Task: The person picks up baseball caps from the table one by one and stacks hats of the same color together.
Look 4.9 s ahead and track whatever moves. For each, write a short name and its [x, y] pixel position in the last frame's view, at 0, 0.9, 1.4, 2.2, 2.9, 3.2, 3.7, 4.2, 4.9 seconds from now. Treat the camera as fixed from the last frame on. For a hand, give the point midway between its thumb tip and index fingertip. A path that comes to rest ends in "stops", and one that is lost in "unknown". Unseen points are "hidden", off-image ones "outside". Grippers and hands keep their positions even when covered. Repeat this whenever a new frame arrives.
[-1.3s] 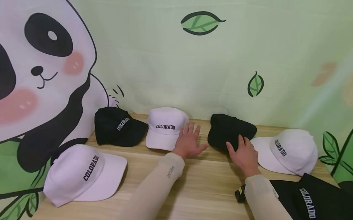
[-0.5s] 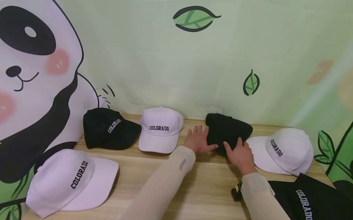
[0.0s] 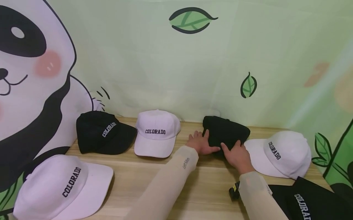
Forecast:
plain black baseball cap: [225, 134] [224, 135] [222, 135] [213, 133] [199, 141] [192, 149] [181, 165] [173, 184] [166, 194]
left hand: [208, 136] [204, 134] [198, 131] [192, 132] [178, 140] [170, 147] [156, 163] [149, 182] [143, 191]
right hand: [226, 140] [227, 137] [227, 139] [220, 137] [209, 144] [203, 151] [194, 166] [189, 182] [181, 194]

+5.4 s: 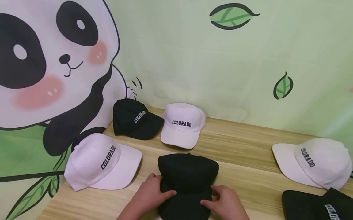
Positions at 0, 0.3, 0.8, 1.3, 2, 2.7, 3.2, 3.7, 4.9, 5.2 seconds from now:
plain black baseball cap: [188, 184] [187, 184] [187, 184] [185, 184] [178, 174] stops
left hand: [168, 180] [168, 181] [167, 182] [165, 180] [156, 152] [147, 133] [144, 132] [141, 132] [139, 130] [139, 129]
right hand: [202, 187] [201, 192] [201, 192] [199, 189] [183, 152] [166, 130] [159, 123] [156, 122] [152, 123] [151, 121]

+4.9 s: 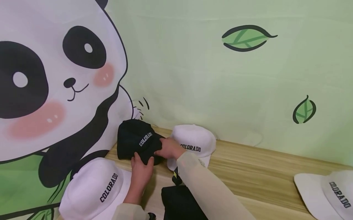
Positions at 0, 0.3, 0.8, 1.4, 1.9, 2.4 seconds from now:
black COLORADO baseball cap: [140, 141] [140, 141] [140, 141] [137, 139] [138, 138] [150, 133]
left hand: [144, 151] [144, 150] [136, 149] [132, 151] [138, 151] [142, 145]
right hand: [157, 143] [157, 141] [157, 142] [155, 143] [159, 138] [169, 136]

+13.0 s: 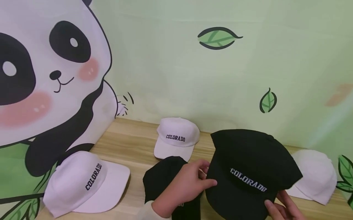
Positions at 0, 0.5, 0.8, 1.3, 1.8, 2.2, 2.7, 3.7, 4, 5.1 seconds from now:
black COLORADO baseball cap: [251, 173] [210, 168] [191, 170] [177, 175] [173, 176] [173, 185] [173, 190] [175, 191] [175, 191] [171, 186]
left hand: [209, 169] [177, 164] [164, 169] [152, 176] [150, 177] [150, 192] [150, 200] [151, 202] [151, 202] [131, 195]
right hand: [259, 181] [225, 172] [209, 173] [197, 175] [194, 175] [191, 189] [190, 196] [193, 199] [194, 200] [170, 188]

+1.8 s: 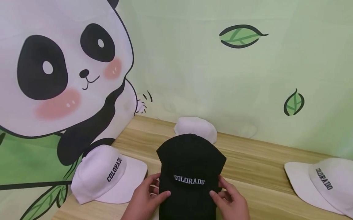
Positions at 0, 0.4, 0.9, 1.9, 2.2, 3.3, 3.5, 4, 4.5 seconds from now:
black COLORADO baseball cap: [190, 175] [189, 184] [189, 190] [191, 191] [191, 191] [189, 186] stops
left hand: [166, 175] [165, 189] [165, 197] [166, 199] [166, 199] [147, 190] [142, 189] [129, 187] [126, 191]
right hand: [210, 177] [206, 191] [205, 197] [208, 201] [209, 201] [186, 187] [165, 186] [135, 179] [124, 174]

